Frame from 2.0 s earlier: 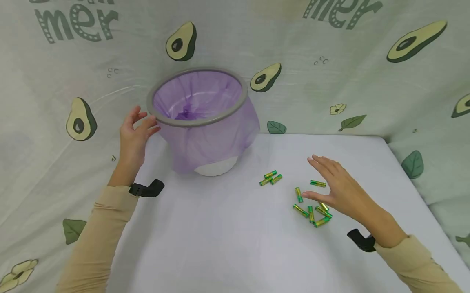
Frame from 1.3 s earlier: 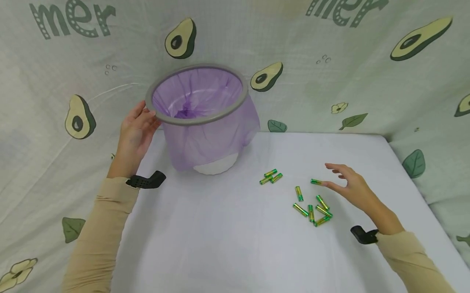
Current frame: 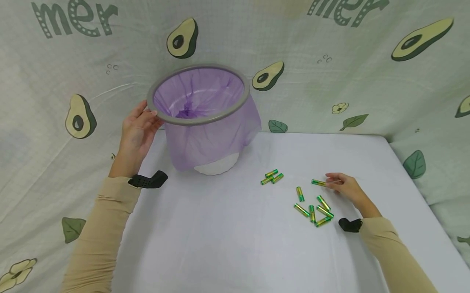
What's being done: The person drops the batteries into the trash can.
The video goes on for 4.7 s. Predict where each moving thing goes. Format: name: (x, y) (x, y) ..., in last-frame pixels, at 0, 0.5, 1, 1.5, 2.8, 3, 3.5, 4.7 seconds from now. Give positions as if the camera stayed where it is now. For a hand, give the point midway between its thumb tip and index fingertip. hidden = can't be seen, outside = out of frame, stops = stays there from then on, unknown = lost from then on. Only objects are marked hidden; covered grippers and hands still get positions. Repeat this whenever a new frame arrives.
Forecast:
green and gold battery: (319, 183) (321, 183) (321, 183) (321, 181) (311, 145) (304, 138) (274, 108) (186, 83)
right hand: (330, 180) (329, 185) (329, 187) (329, 186) (317, 143) (310, 135) (278, 103) (190, 77)

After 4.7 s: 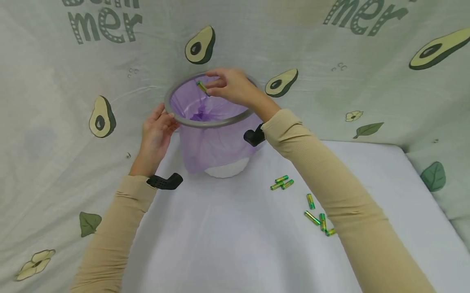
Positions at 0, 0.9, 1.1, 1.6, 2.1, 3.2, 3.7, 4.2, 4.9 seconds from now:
right hand: (208, 83) (228, 88) (239, 90) (272, 107) (288, 135) (295, 165) (294, 176) (296, 183) (294, 186)

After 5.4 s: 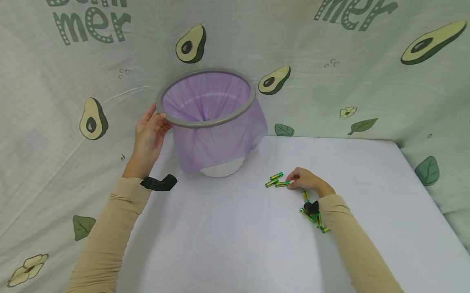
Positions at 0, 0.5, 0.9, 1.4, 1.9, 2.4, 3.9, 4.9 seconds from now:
green and gold battery: (283, 185) (284, 184) (284, 182) (287, 179) (285, 165) (279, 151) (232, 110) hidden
right hand: (290, 185) (292, 185) (293, 182) (293, 176) (292, 164) (286, 150) (238, 105) (220, 99)

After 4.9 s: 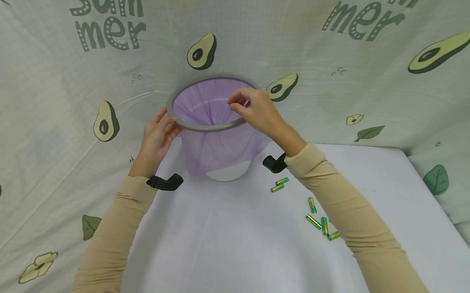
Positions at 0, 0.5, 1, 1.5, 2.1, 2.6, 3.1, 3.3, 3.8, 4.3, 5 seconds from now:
right hand: (230, 104) (236, 106) (254, 109) (273, 128) (284, 142) (280, 156) (279, 168) (280, 172) (283, 183) (283, 187) (283, 196)

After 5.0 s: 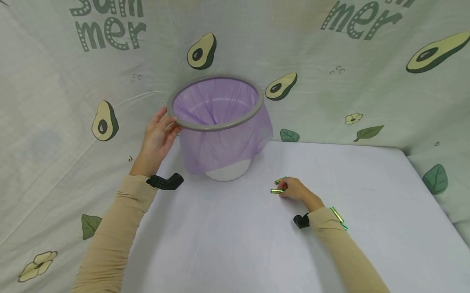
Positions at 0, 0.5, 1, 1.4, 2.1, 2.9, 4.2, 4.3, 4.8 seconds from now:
green and gold battery: (278, 191) (278, 191) (276, 187) (280, 181) (278, 164) (263, 136) hidden hidden hidden
right hand: (282, 195) (282, 195) (282, 188) (283, 181) (281, 165) (267, 135) (247, 109) (248, 111) (263, 119)

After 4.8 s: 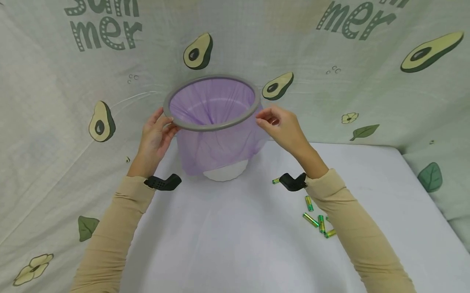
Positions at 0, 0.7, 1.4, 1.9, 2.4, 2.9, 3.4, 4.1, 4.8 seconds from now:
green and gold battery: (309, 203) (309, 203) (309, 203) (309, 203) (309, 203) (309, 203) (309, 203) (311, 203) (306, 185)
right hand: (259, 119) (283, 144) (296, 167) (303, 178) (308, 188) (311, 198) (311, 202) (313, 201) (308, 182)

